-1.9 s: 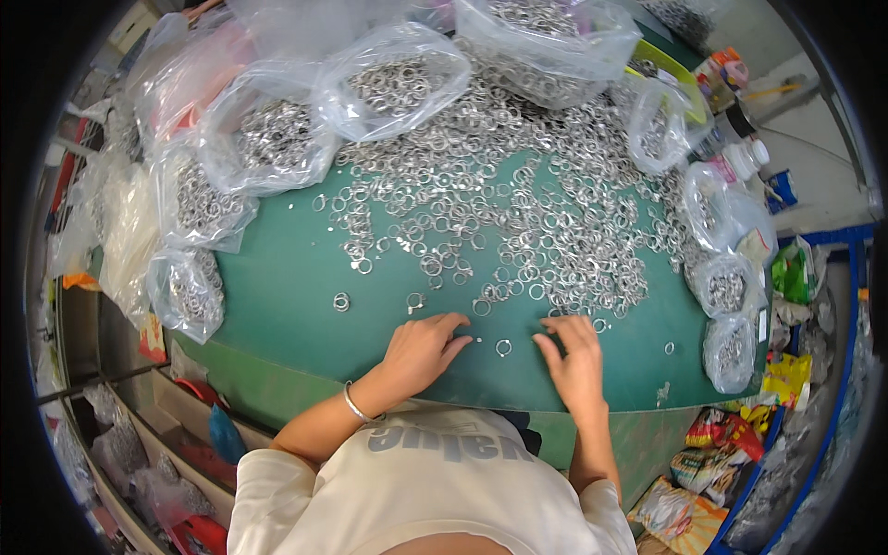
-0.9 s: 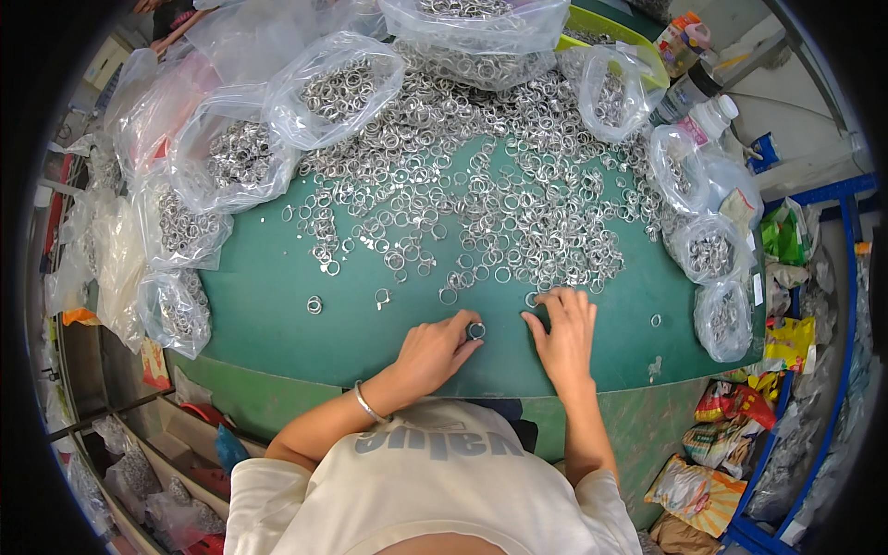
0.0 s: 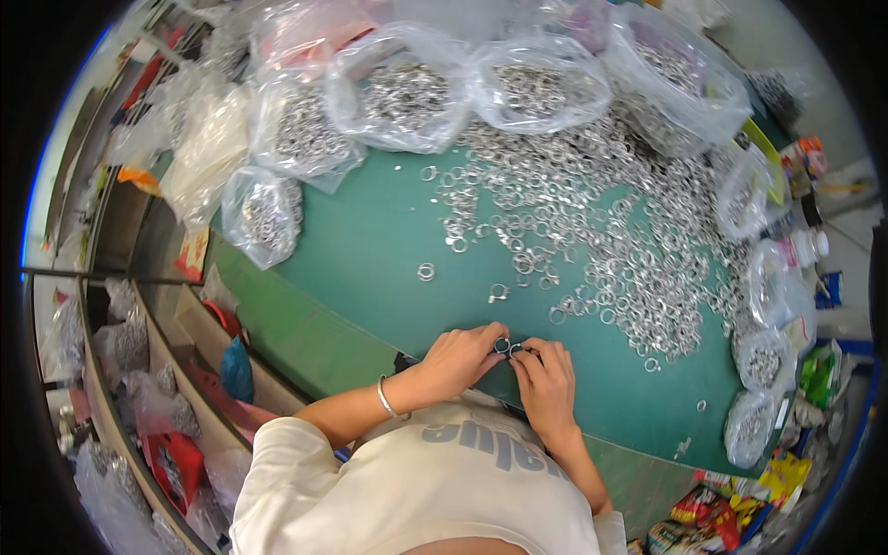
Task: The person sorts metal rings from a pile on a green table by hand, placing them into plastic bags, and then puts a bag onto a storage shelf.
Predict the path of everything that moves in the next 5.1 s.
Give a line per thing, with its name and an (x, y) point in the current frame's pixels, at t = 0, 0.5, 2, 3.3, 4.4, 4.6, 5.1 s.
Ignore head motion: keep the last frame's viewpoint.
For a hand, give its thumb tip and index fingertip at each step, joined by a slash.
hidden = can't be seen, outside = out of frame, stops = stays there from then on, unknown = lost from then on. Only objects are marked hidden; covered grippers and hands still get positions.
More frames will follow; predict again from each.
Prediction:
silver metal ring: (501, 344) (420, 288) (401, 242) stops
silver metal ring: (516, 350) (452, 320) (421, 278) hidden hidden hidden hidden
handful of silver rings: hidden hidden hidden hidden (494, 305) (492, 313) (533, 347)
silver metal ring: hidden hidden hidden hidden (529, 326) (636, 370) (657, 389)
left hand: (500, 355)/(503, 336) (430, 305)/(422, 275) (412, 261)/(410, 242) (487, 292)/(485, 265) (514, 307)/(516, 305) (519, 316)/(515, 322) (552, 322)/(563, 336)
right hand: (514, 362)/(518, 354) (455, 316)/(458, 297) (433, 275)/(432, 253) (593, 270)/(602, 246) (533, 334)/(539, 319) (629, 378)/(641, 374) (653, 397)/(662, 392)

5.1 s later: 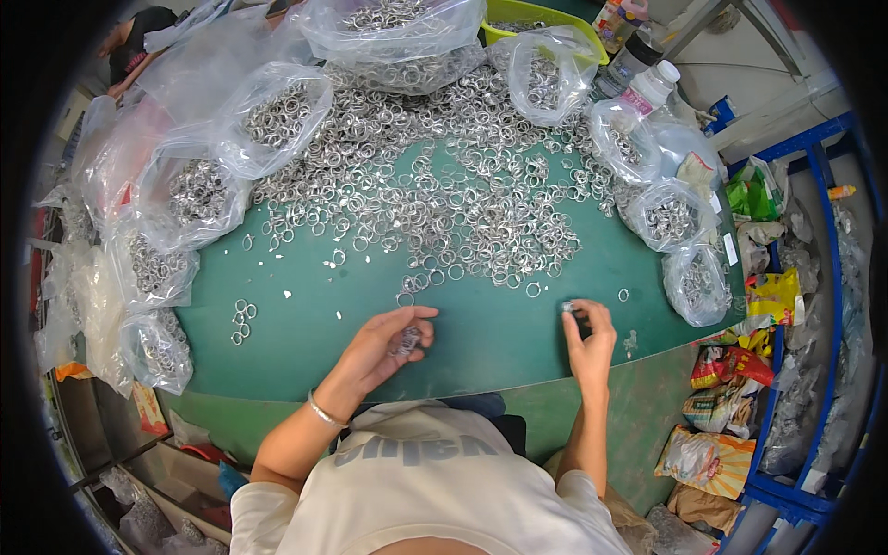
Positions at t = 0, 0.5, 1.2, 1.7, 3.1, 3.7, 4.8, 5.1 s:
handful of silver rings: (407, 340) (451, 349) (564, 295) hidden hidden hidden hidden hidden
left hand: (409, 308)/(432, 313) (450, 311)/(478, 319) (480, 313)/(499, 297) (501, 259)/(512, 219) (512, 249)/(528, 234) (475, 248)/(488, 235) (495, 284)/(514, 260) (477, 291)/(493, 274)
right hand: (568, 316)/(575, 306) (485, 335)/(483, 310) (582, 281)/(577, 272) (627, 223)/(646, 199) (558, 262)/(560, 257) (538, 278)/(540, 266) (544, 283)/(544, 271) (523, 240)/(528, 216)

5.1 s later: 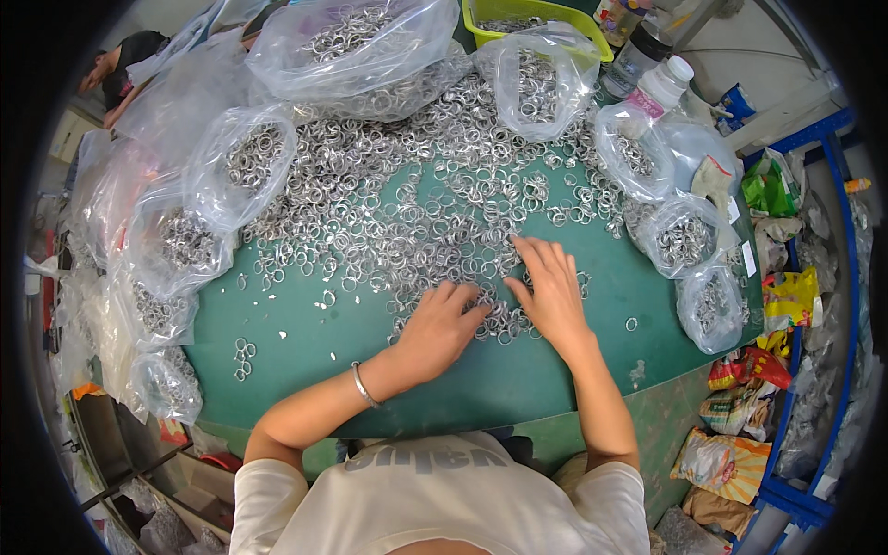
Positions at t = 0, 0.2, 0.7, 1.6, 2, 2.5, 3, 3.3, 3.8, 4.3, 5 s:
small stack of silver rings: hidden (548, 249) (543, 244) (524, 249) (502, 286) (502, 293) (498, 303) (496, 310) (496, 309) (496, 319) (490, 334)
left hand: (472, 326)/(488, 308) (459, 318)/(473, 303) (508, 272)/(509, 263) (474, 282)/(483, 287) (496, 296)/(498, 281) (492, 302)/(496, 292) (489, 303)/(496, 290) (488, 308)/(498, 297) (487, 320)/(499, 295) (488, 333)/(500, 305) (492, 349)/(504, 320)
right hand: (521, 270)/(525, 245) (540, 256)/(545, 243) (540, 261)/(543, 243) (531, 254)/(532, 248) (512, 289)/(506, 286) (508, 299)/(508, 287) (505, 304)/(500, 298) (501, 312)/(497, 309) (501, 313)/(496, 310) (506, 315)/(497, 315) (498, 337)/(497, 339)

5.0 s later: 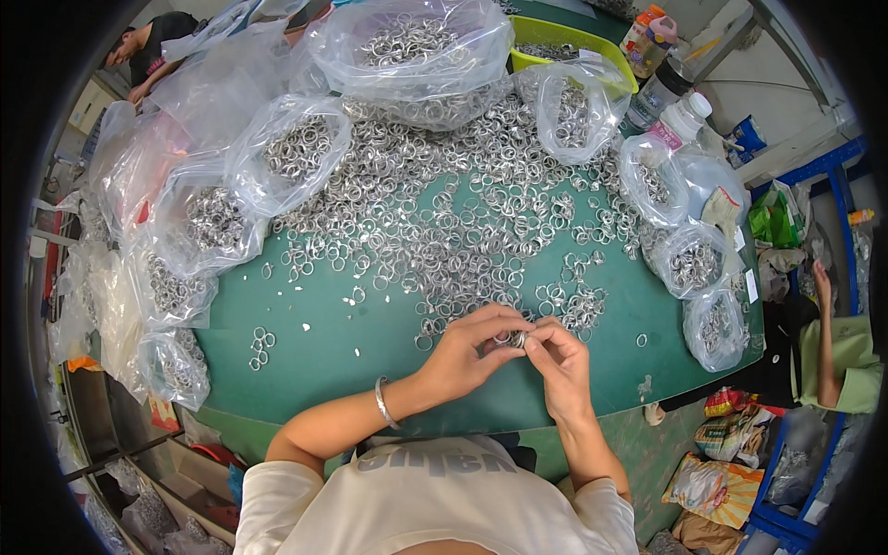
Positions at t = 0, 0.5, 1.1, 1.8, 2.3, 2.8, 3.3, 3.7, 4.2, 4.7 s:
small stack of silver rings: (516, 339) (518, 351) (688, 338) (744, 324) hidden hidden hidden hidden hidden hidden
silver metal ring: hidden hidden hidden hidden hidden hidden hidden hidden (588, 310) (575, 328)
left hand: (517, 353)/(531, 326) (508, 361)/(532, 335) (505, 341)/(516, 320) (474, 337)/(482, 325) (501, 330)/(504, 308) (476, 298)/(472, 273) (468, 303)/(470, 291) (451, 286)/(458, 269) (457, 327)/(474, 319) (447, 333)/(465, 330)
right hand: (523, 342)/(522, 344) (518, 352)/(518, 354) (685, 346)/(684, 346) (735, 316)/(741, 310) (555, 318)/(568, 297) (583, 299)/(586, 277) (578, 301)/(587, 289) (580, 307)/(587, 295) (592, 312)/(588, 305) (573, 331)/(574, 319)

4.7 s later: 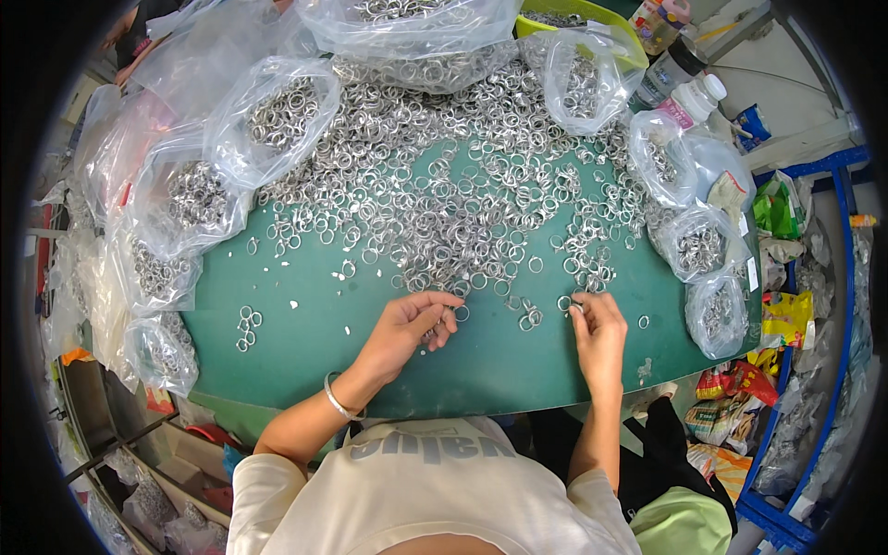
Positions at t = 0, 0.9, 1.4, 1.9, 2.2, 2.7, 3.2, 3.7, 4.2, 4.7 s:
small bunch of silver rings: (433, 330) (446, 345) hidden hidden hidden hidden hidden hidden hidden hidden
left hand: (443, 309)/(461, 307) (443, 324)/(469, 323) (291, 328)/(301, 314) (275, 323)/(262, 309) (272, 327)/(264, 314) (445, 301)/(457, 258) (349, 242)/(352, 222) (363, 293)/(363, 271) (354, 296)/(353, 280) (384, 323)/(383, 289)
right hand: (574, 310)/(575, 297) (492, 291)/(493, 282) (512, 303)/(501, 307) (526, 303)/(515, 319) (464, 314)/(470, 298) (468, 302)/(472, 261) (460, 293)/(464, 261) (483, 281)/(487, 260) (403, 299)/(401, 277) (397, 315)/(390, 299)

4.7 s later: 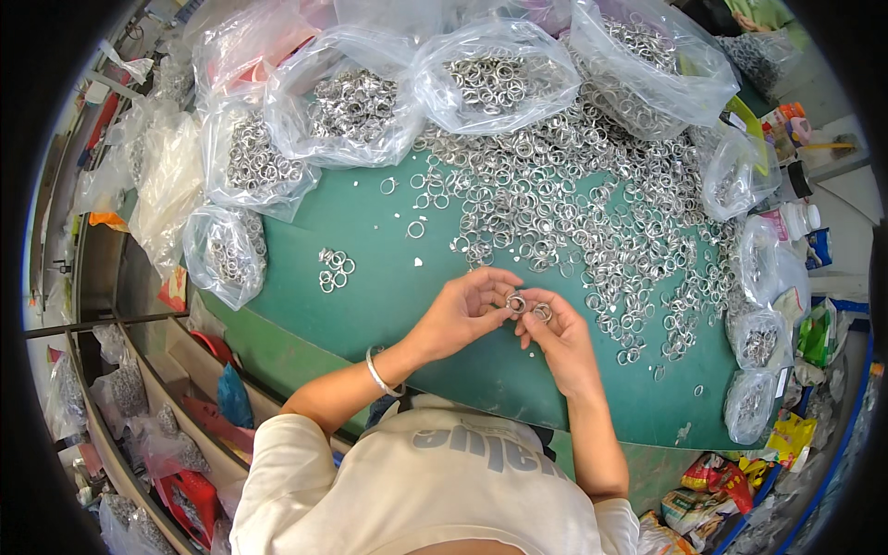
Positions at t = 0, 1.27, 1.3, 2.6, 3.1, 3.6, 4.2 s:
handful of silver rings: (540, 312) (586, 324) (581, 316) (579, 306) (560, 305) (717, 272) hidden
left hand: (510, 314)/(520, 283) (476, 265)/(477, 248) (477, 265)/(479, 248) (491, 293)/(501, 271) (561, 308)/(574, 299) (708, 275)/(715, 266) outside
right hand: (525, 311)/(520, 294) (564, 319)/(572, 305) (559, 312)/(567, 298) (549, 298)/(550, 296) (559, 323)/(556, 314) (571, 331)/(565, 322) (565, 332)/(557, 323)

